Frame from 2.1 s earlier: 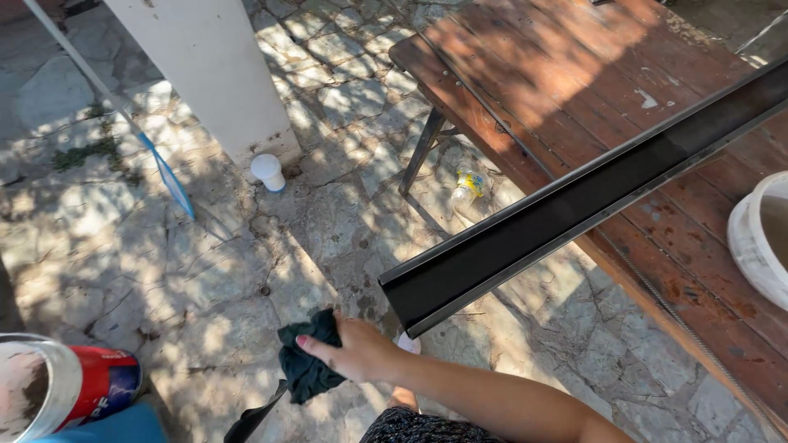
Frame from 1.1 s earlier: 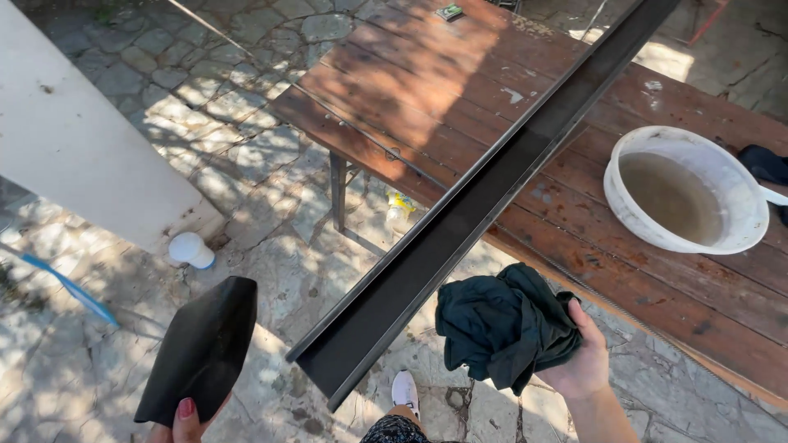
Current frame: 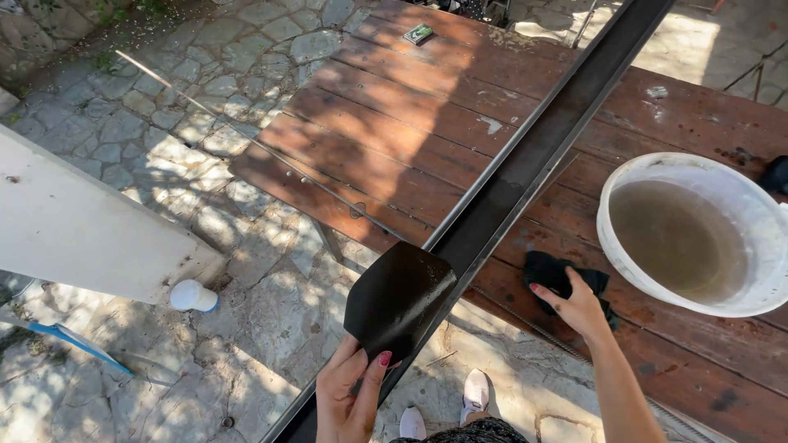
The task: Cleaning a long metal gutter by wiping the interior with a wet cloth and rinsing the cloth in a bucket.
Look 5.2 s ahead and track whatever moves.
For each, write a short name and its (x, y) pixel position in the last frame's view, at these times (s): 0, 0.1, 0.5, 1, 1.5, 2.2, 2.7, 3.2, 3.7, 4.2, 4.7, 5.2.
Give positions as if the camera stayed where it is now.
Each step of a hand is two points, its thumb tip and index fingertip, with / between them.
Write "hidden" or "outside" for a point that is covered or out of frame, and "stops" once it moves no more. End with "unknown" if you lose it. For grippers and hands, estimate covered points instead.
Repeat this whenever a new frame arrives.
black sandpaper sheet: (396, 298) (452, 295) (621, 284) (721, 201) (676, 231) (683, 250) (593, 172) (493, 204) (500, 208) (505, 196) (509, 188) (487, 215)
left hand: (384, 354)/(397, 328) (433, 333)/(412, 371) (588, 305)/(599, 292) (570, 321)/(556, 295) (511, 339)/(504, 313) (516, 339)/(507, 309) (472, 366)/(470, 336) (402, 392)/(409, 362) (509, 268)/(513, 239) (504, 202)/(502, 186) (513, 205)/(511, 175) (487, 239)/(491, 204)
right hand: (535, 283)/(568, 266) (542, 287)/(549, 265) (658, 292)/(634, 279) (700, 216)/(695, 225) (686, 221)/(679, 212) (669, 242)/(661, 240) (589, 171)/(587, 164) (467, 232)/(472, 215) (527, 263)/(531, 233) (573, 298)/(576, 276) (556, 277)/(554, 261) (559, 277)/(556, 261)

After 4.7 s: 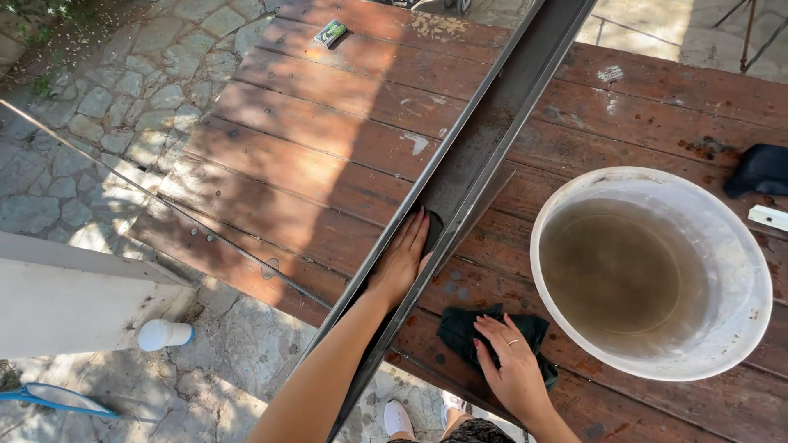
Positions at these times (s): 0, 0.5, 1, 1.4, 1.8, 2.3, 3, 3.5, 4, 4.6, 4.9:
black sandpaper sheet: (425, 234) (400, 271) (388, 295) (387, 302) (386, 295) (411, 255) (418, 239) (411, 232) (418, 225) (406, 247) (392, 283)
left hand: (432, 252)/(427, 217) (406, 295)/(405, 256) (388, 325)/(389, 285) (360, 330)/(391, 292) (386, 310)/(386, 277) (414, 277)/(413, 244) (424, 254)/(421, 222) (419, 249)/(416, 217) (423, 243)/(419, 211) (410, 265)/(411, 233) (399, 298)/(401, 264)

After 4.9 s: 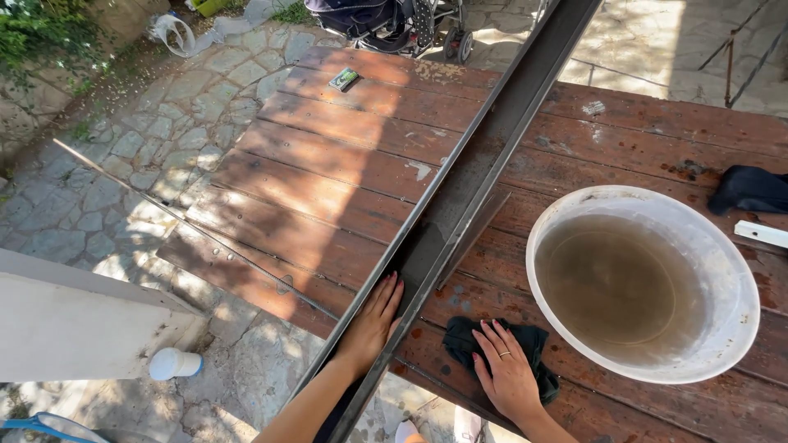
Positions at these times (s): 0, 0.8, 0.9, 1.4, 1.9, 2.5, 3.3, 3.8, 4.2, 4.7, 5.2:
black sandpaper sheet: (395, 295) (394, 301) (414, 268) (425, 257) (420, 274) (411, 283) (425, 254) (414, 275) (394, 304) (384, 324) (346, 379)
left hand: (402, 311)/(403, 277) (381, 326)/(400, 294) (388, 296)/(424, 262) (422, 281)/(434, 251) (430, 294)/(419, 261) (421, 305)/(414, 271) (436, 274)/(428, 243) (419, 295)/(423, 264) (401, 330)/(401, 296) (389, 348)/(391, 312) (353, 411)/(349, 368)

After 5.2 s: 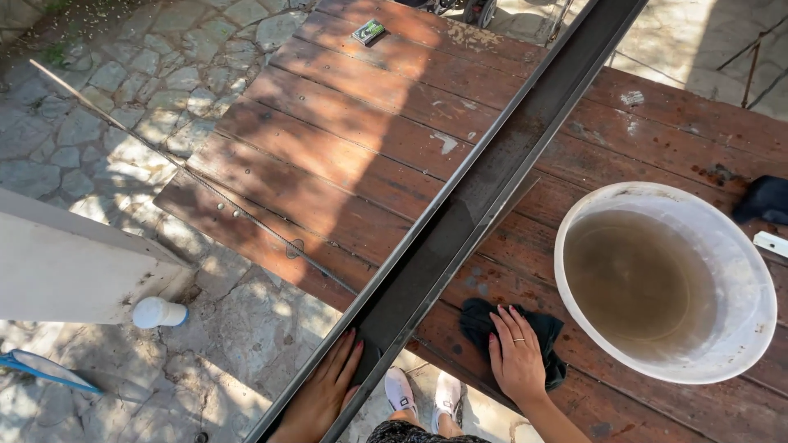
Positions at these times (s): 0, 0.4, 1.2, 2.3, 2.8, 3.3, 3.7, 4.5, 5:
black sandpaper sheet: (358, 354) (378, 336) (301, 436) (332, 408) (448, 253) (422, 267) (427, 261) (442, 245) (444, 240)
left hand: (363, 386)/(362, 344) (381, 362)/(385, 323) outside/(309, 426) (339, 440)/(345, 399) (456, 268)/(457, 237) (429, 292)/(433, 257) (426, 285)/(434, 251) (439, 269)/(448, 236) (453, 265)/(453, 230)
right hand: (492, 337)/(492, 314) (495, 339)/(495, 317) (502, 340)/(504, 314) outside/(502, 427) outside/(546, 431) (563, 382)/(568, 367) (508, 338)/(512, 320) (499, 327)/(502, 309) (500, 325)/(501, 309)

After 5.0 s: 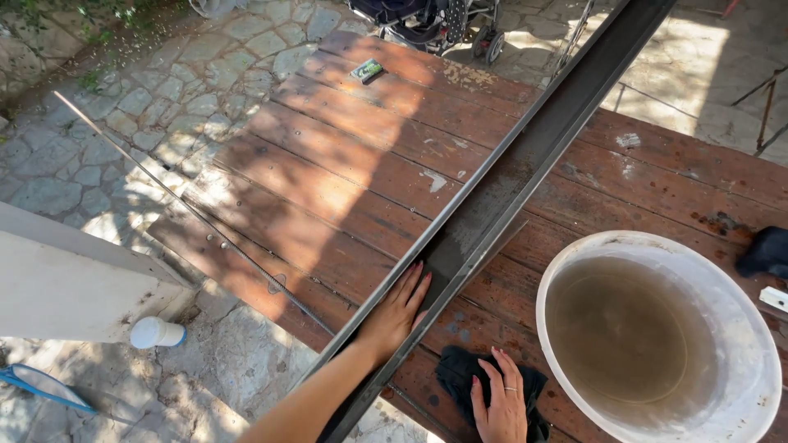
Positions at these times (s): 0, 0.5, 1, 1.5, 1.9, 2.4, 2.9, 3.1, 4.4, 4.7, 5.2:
black sandpaper sheet: (420, 285) (450, 246) (452, 239) (425, 277) (434, 256) (443, 253) (450, 264) (441, 276) (457, 276) (479, 245) (466, 261)
left hand: (428, 312)/(429, 275) (450, 265)/(457, 235) (431, 262)/(460, 231) (419, 304)/(434, 270) (428, 277)/(444, 246) (428, 275)/(455, 246) (424, 285)/(462, 258) (446, 298)/(446, 264) (444, 318)/(473, 288) (461, 285)/(496, 253) (451, 313)/(482, 272)

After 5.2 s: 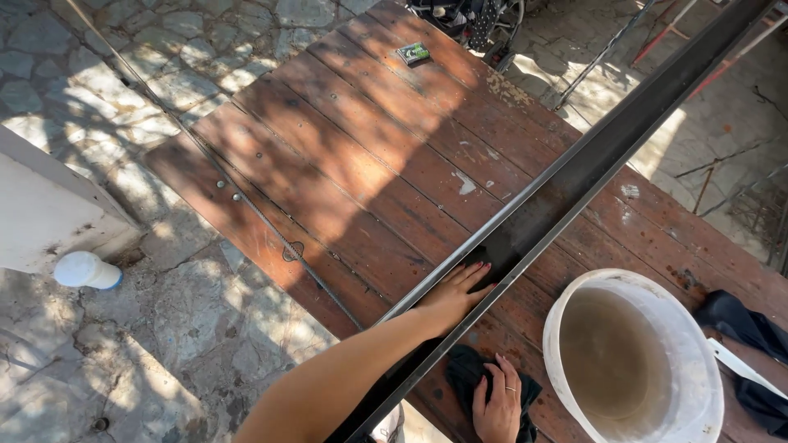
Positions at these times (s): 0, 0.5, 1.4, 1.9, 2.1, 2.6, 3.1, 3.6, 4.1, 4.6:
black sandpaper sheet: (481, 271) (426, 309) (451, 268) (454, 271) (481, 237) (445, 270) (454, 258) (447, 268) (418, 303) (388, 337)
left hand: (454, 316)/(497, 284) (389, 339)/(447, 323) (414, 286)/(466, 270) (425, 294)/(468, 276) (461, 256)/(492, 237) (434, 292)/(458, 271) (456, 280)/(464, 251) (447, 290)/(458, 262) (414, 330)/(429, 299) (386, 368)/(398, 333)
right hand: (486, 377)/(486, 365) (480, 377)/(481, 365) (471, 380)/(474, 367) (471, 380)/(473, 365) (468, 380)/(471, 367) (471, 379)/(474, 364) (472, 381)/(476, 367) (475, 381)/(479, 367) (472, 380)/(477, 365) (477, 376)/(481, 361)

